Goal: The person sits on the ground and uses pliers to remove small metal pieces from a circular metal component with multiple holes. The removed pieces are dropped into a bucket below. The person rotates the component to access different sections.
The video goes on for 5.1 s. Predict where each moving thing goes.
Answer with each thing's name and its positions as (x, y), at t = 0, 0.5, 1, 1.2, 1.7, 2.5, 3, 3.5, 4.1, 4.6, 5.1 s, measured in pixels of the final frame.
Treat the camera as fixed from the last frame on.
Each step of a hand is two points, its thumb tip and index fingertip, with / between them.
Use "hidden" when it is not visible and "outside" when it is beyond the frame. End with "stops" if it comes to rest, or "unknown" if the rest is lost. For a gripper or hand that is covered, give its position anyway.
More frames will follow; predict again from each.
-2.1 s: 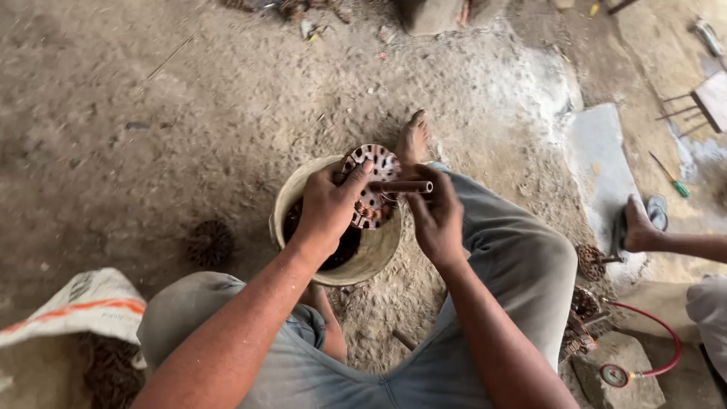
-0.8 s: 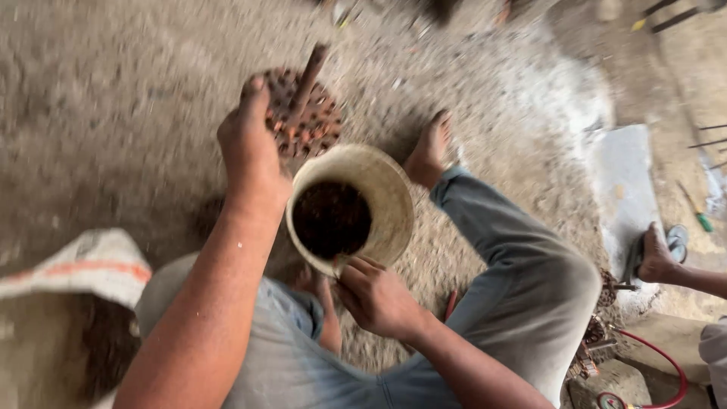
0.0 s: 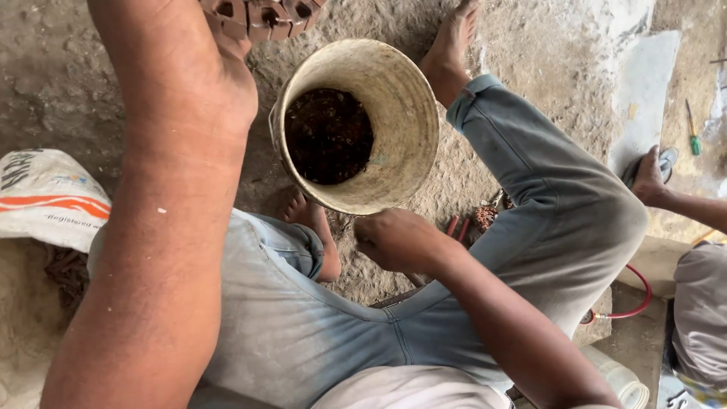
round slotted metal stator with shaft: outside (236, 0) outside outside (328, 25) (386, 34) (471, 74) (463, 86) (413, 34) (425, 47) (433, 62)
red-handled pliers: (457, 231) (468, 215) (474, 205) (470, 208) (489, 185) (559, 101) (537, 83) (555, 82) (447, 168) (441, 165) (416, 177)
right hand: (364, 245)/(373, 243) (633, 209)/(628, 209) (451, 219)/(467, 221) (460, 218)/(474, 220) (509, 195)/(510, 195) (530, 142)/(525, 128) (488, 114)/(494, 98) (502, 115)/(521, 96) (443, 206)/(430, 202) (469, 232)/(423, 199) (396, 238)/(388, 210)

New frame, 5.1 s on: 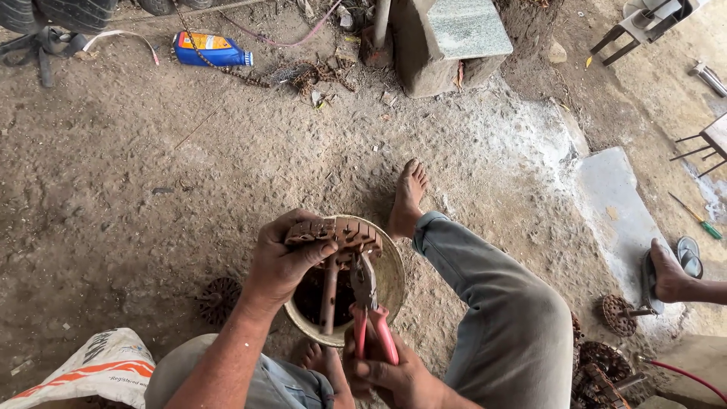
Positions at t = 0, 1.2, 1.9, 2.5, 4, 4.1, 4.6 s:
round slotted metal stator with shaft: (334, 240) (315, 225) (326, 230) (315, 219) (313, 224) (312, 224) (317, 232)
red-handled pliers: (369, 310) (357, 280) (356, 283) (357, 275) (358, 292) (354, 289) (365, 296)
left hand: (333, 250)/(327, 237) (316, 228)/(308, 223) (326, 231)/(322, 226) (308, 220)/(303, 212) (306, 223)/(300, 218) (306, 226)/(299, 220) (305, 231)/(298, 216)
right hand: (358, 368)/(351, 345) (357, 318)/(341, 306) (339, 323)/(343, 312) (347, 330)/(340, 313) (359, 344)/(340, 327) (354, 335)/(340, 324) (375, 343)/(341, 318)

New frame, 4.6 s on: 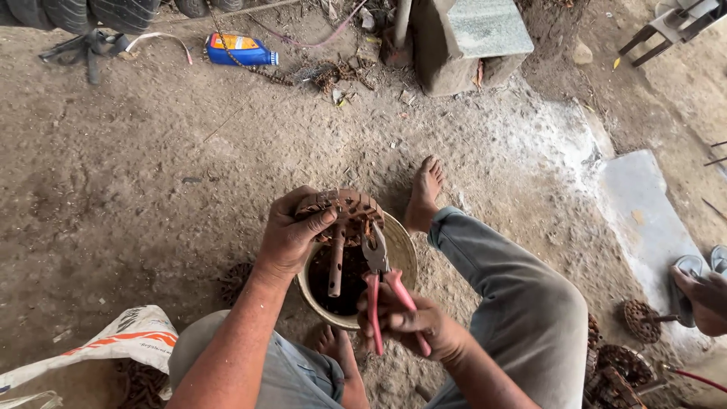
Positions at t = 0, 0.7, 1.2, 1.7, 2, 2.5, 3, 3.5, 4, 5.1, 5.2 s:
round slotted metal stator with shaft: (340, 215) (352, 215) (354, 214) (338, 219) (336, 218) (330, 211) (340, 224) (358, 218) (332, 213) (305, 206) (305, 209)
red-handled pliers: (383, 278) (377, 264) (379, 261) (380, 282) (379, 276) (369, 278) (377, 285) (382, 267) (382, 261) (352, 280) (351, 279)
left hand: (328, 213)/(323, 199) (356, 209)/(349, 206) (356, 207)/(349, 206) (329, 215)/(324, 208) (331, 212)/(326, 208) (319, 204)/(313, 199) (326, 218)/(321, 208) (357, 217)/(352, 211) (323, 195)/(319, 199) (295, 195)/(289, 196) (296, 195)/(289, 196)
right hand: (391, 323)/(359, 299) (369, 291)/(376, 286) (371, 291)/(372, 272) (383, 321)/(359, 303) (386, 287)/(367, 283) (374, 316)/(358, 287) (385, 311)/(362, 290) (365, 287)/(368, 283) (371, 286)/(381, 282) (385, 339)/(340, 296) (385, 336)/(338, 295)

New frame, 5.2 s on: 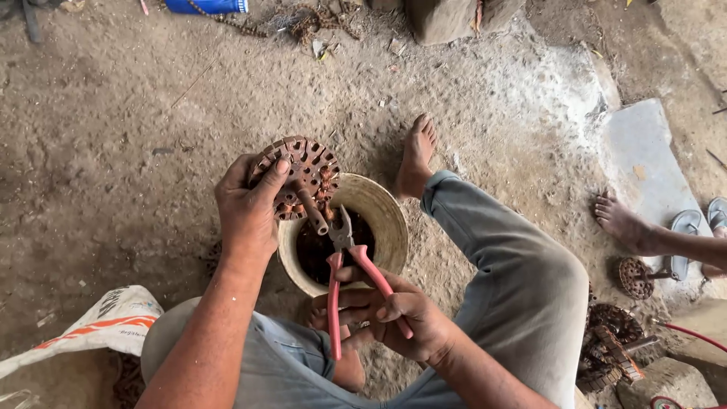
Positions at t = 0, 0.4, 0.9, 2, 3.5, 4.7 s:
round slotted metal stator with shaft: (294, 178) (299, 177) (314, 178) (338, 184) (330, 185) (339, 188)
red-handled pliers: (346, 254) (348, 252) (363, 243) (370, 233) (368, 241) (378, 260)
left hand: (283, 164)/(276, 164) (291, 166)/(283, 166) (298, 177)/(291, 168) (330, 177)/(327, 177) (324, 178)/(321, 178) (331, 190)/(328, 181)
right hand: (384, 314)/(333, 270) (379, 322)/(339, 273) (393, 301)/(352, 262) (358, 272)/(359, 258) (355, 288)/(351, 274) (384, 309)/(355, 298)

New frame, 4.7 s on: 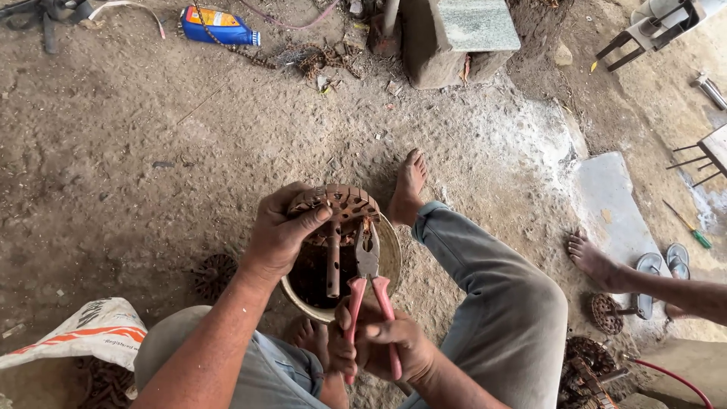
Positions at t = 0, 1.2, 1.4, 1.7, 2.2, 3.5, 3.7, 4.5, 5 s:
round slotted metal stator with shaft: (334, 212) (330, 215) (326, 212) (324, 211) (326, 216) (321, 210) (319, 215) (318, 211) (326, 226)
red-handled pliers: (368, 283) (359, 280) (358, 275) (358, 273) (352, 275) (352, 270) (360, 293) (399, 276) (392, 232)
left hand: (326, 214)/(323, 206) (319, 208)/(317, 201) (315, 206)/(311, 200) (312, 205)/(309, 200) (308, 203)/(308, 196) (317, 203)/(311, 195) (311, 212)/(305, 199) (317, 191)/(310, 195) (321, 202)/(316, 207)
right hand: (373, 331)/(344, 320) (365, 330)/(318, 300) (366, 325)/(323, 292) (365, 313)/(333, 289) (365, 316)/(321, 293) (342, 305)/(337, 290) (375, 337)/(350, 357) (402, 312)/(388, 288) (394, 247)/(413, 205)

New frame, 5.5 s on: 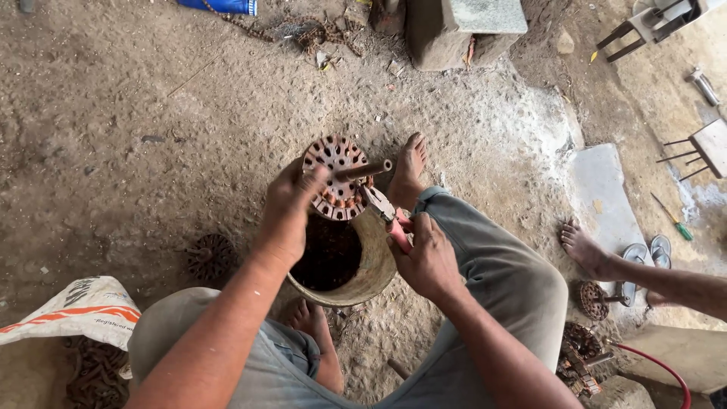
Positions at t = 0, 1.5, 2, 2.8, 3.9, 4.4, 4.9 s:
round slotted metal stator with shaft: (336, 177) (297, 166) (299, 175) (323, 197) (321, 198) (315, 178) (309, 171)
red-handled pliers: (394, 220) (352, 261) (367, 254) (378, 222) (365, 252) (368, 232) (343, 261)
left hand: (325, 175)/(325, 181) (282, 163)/(285, 159) (282, 160)/(292, 161) (320, 167)/(312, 195) (309, 173)/(309, 195) (305, 163)/(303, 181) (299, 171)/(299, 169)
right hand: (392, 238)/(410, 228) (358, 312)/(313, 289) (374, 295)/(375, 263) (401, 240)/(378, 219) (386, 297)/(382, 269) (379, 261)/(387, 239) (358, 305)/(339, 300)

